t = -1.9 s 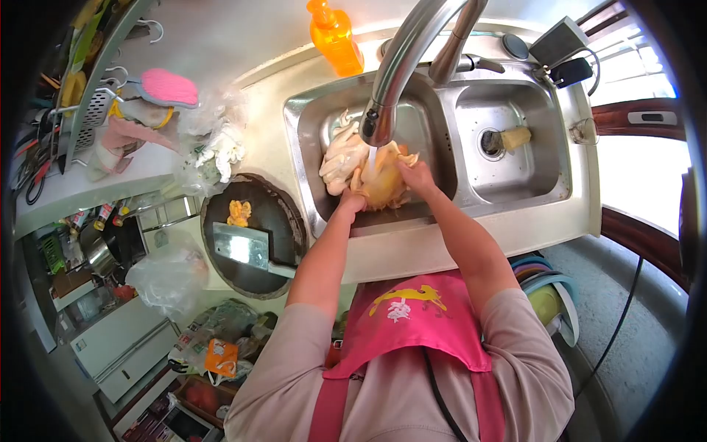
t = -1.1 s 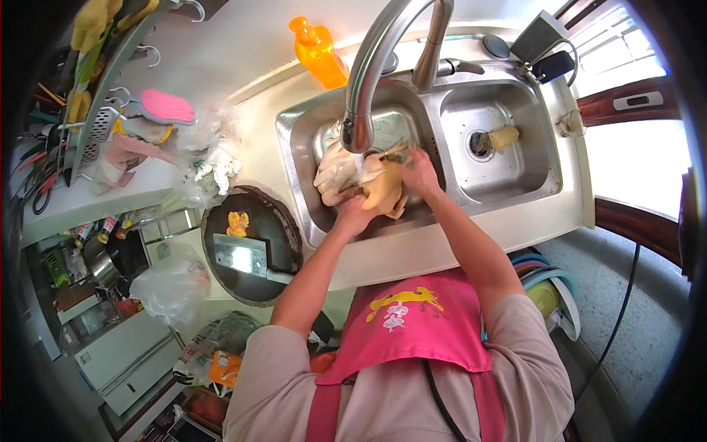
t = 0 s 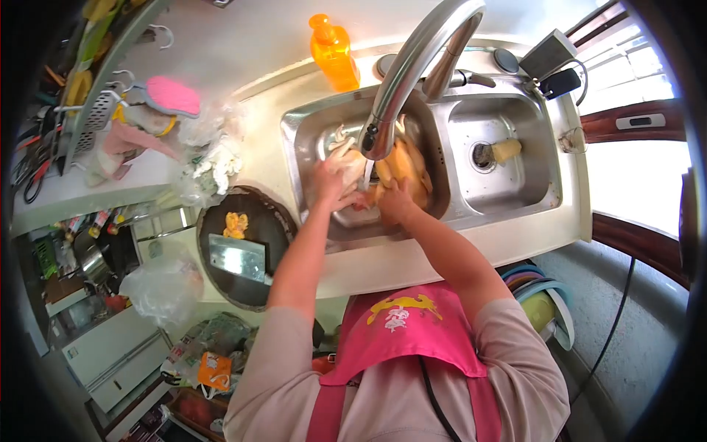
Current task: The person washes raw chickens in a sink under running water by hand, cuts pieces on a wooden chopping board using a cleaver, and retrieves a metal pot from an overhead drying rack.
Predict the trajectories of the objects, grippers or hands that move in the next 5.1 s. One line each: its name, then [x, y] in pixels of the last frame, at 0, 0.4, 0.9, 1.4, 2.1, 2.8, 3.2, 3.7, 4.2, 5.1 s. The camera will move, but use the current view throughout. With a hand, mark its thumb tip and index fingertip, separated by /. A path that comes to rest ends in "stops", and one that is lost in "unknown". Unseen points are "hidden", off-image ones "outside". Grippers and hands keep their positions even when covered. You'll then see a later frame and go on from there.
yellow-skinned raw chicken: [403, 175] [387, 152] stops
pale raw chicken: [346, 168] [344, 186] [348, 194] [361, 200] [356, 183] [362, 179] [367, 203] [364, 200] [358, 199] [339, 231]
left hand: [343, 171]/[331, 158] [366, 196]/[355, 182] [366, 223]/[363, 212] [339, 194]/[336, 201] [338, 179]/[357, 167] [345, 182]/[359, 174] [337, 198]/[349, 200] [341, 193]/[345, 191] [348, 202]/[338, 204] [299, 242]/[311, 227]
right hand: [389, 215]/[388, 205] [351, 179]/[353, 169] [367, 192]/[374, 176] [356, 185]/[369, 188] [355, 212]/[353, 202] [352, 218]/[352, 207] [379, 173]/[380, 176] [388, 161]/[376, 171] [377, 172]/[367, 177] [374, 212]/[372, 197]

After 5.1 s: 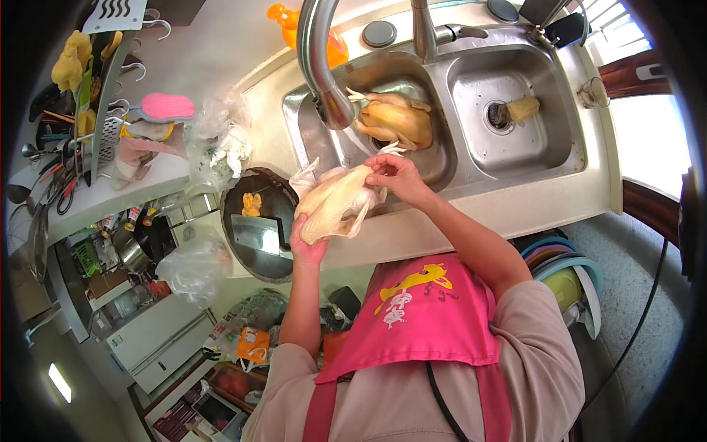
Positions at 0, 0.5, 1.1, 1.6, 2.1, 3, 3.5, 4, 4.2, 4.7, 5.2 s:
yellow-skinned raw chicken: [395, 122] [395, 122] [395, 122] [395, 122] [395, 122] [395, 122] [399, 128] [399, 134] [401, 136] [396, 138] [390, 150]
pale raw chicken: [336, 202] [335, 200] [340, 185] [353, 169] [365, 154] [347, 175] [360, 179] stops
left hand: [298, 215]/[312, 200] [311, 219]/[309, 201] [310, 202]/[306, 191] [331, 160]/[353, 164] [346, 156]/[367, 147] [345, 181]/[332, 173] [360, 199]/[349, 190] stops
right hand: [369, 181]/[366, 166] [364, 178]/[361, 175] [371, 143]/[365, 158] [351, 155]/[360, 144] [359, 175]/[358, 168] [381, 129]/[381, 130] [402, 99]/[394, 97] [399, 107]/[398, 108] [403, 103]/[403, 109] [386, 119]/[388, 111] [384, 140]/[380, 126]

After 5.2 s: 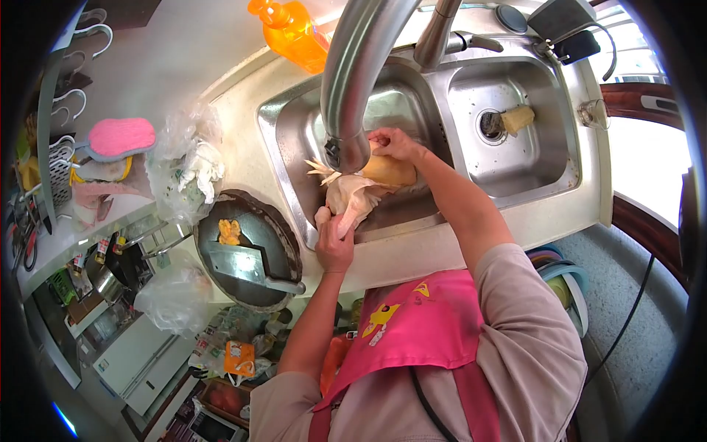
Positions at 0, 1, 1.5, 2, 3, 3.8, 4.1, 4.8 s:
pale raw chicken: [351, 200] [334, 210] [346, 178] [361, 175] [337, 195] [357, 202] [353, 194] [353, 194]
left hand: [353, 225]/[341, 216] [313, 229]/[305, 221] [326, 183]/[350, 185] [344, 177]/[369, 162] [294, 217]/[305, 203] [328, 190]/[329, 189] [348, 148]/[353, 149] [301, 187]/[306, 184]
right hand: [372, 153]/[367, 138] [347, 168]/[343, 180] [348, 198]/[334, 185] [360, 223]/[358, 204] [362, 178]/[361, 166] [333, 183]/[336, 170] [349, 186]/[348, 171] [479, 63]/[496, 43]

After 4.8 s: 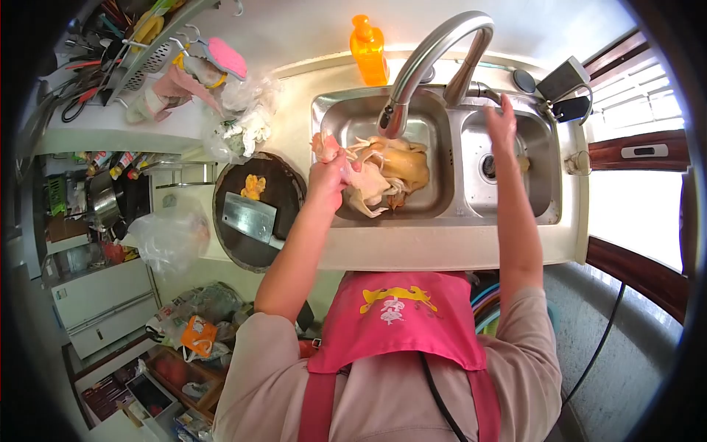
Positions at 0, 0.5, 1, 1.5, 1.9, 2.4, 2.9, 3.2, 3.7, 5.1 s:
clear plastic bag: [169, 240] [169, 240] [169, 240] [169, 240] [169, 240] [169, 218] [168, 177] [220, 98] [207, 139] [207, 139]
left hand: [342, 151]/[346, 152] [349, 144]/[353, 150] [388, 183]/[388, 177] [319, 222]/[323, 206] [209, 255]/[202, 255] [181, 255]/[173, 238] [141, 259]/[136, 246] [171, 244]/[172, 237] [177, 207]/[176, 201] [145, 294]/[148, 294]
right hand: [487, 105]/[503, 93] [378, 200]/[380, 199] [391, 191]/[388, 184] [385, 200]/[396, 191] [310, 220]/[312, 201] [188, 243]/[176, 218] [179, 186]/[181, 166] [223, 122]/[232, 103] [182, 194]/[187, 175] [85, 254]/[84, 250]

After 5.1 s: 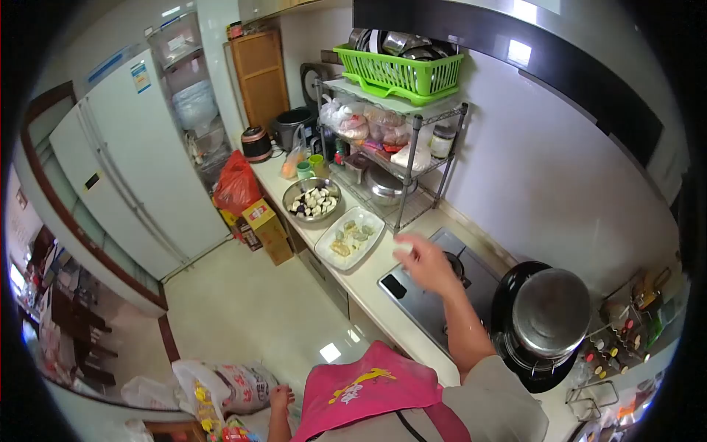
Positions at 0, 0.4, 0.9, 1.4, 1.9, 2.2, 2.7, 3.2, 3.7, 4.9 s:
small steel bowl: [433, 53] [433, 53] [433, 53] [438, 54] [437, 33] [417, 35] [388, 264] [460, 426] outside [567, 432]
left hand: [288, 384]/[291, 387] [258, 338]/[260, 346] [233, 289]/[234, 292] [251, 292]/[252, 294] [257, 256]/[258, 254] [272, 257]/[274, 257] [292, 277]/[295, 279] [451, 412]/[457, 409] [540, 438]/[539, 433] outside/[593, 440]
right hand: [400, 255]/[400, 241] [431, 73]/[440, 67] [438, 52]/[443, 47] [445, 50]/[449, 47] [446, 39]/[452, 34] [429, 44]/[433, 31] [396, 277]/[413, 272] outside/[475, 436] outside unknown

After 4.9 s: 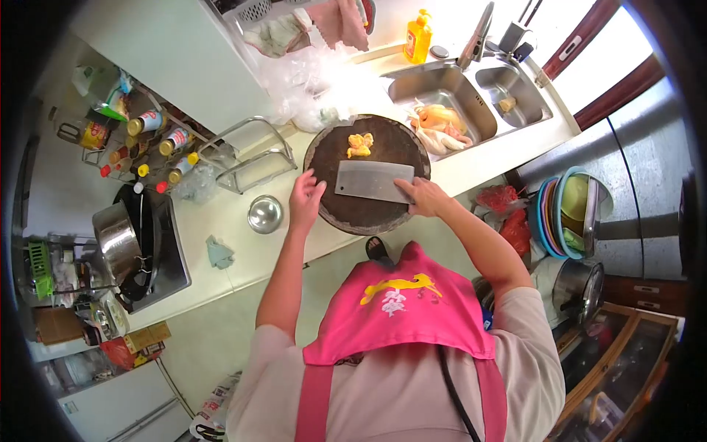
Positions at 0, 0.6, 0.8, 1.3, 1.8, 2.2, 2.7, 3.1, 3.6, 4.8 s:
steel cleaver: [374, 181] [374, 187] [361, 191] [379, 189] [358, 180] [433, 112] [416, 126] [407, 137] stops
yellow chicken fat pieces: [359, 145] [360, 142] [360, 135] [364, 141] [344, 116] [331, 153] [349, 162] [358, 154] [363, 161] [352, 161]
left hand: [325, 185]/[314, 170] [351, 146]/[349, 142] [349, 135]/[347, 132] [364, 144]/[363, 138] [345, 114]/[341, 109] [332, 147]/[327, 144] [354, 159]/[350, 149] [352, 152]/[348, 131] [366, 171]/[360, 153] [346, 171]/[345, 166]
right hand: [414, 205]/[400, 181] [421, 196]/[411, 197] [404, 192]/[403, 198] [421, 186]/[421, 192] [403, 180]/[401, 185] [455, 136]/[456, 143] [443, 143]/[445, 151] [441, 154]/[441, 159] [439, 156]/[440, 163] [436, 157]/[435, 164]

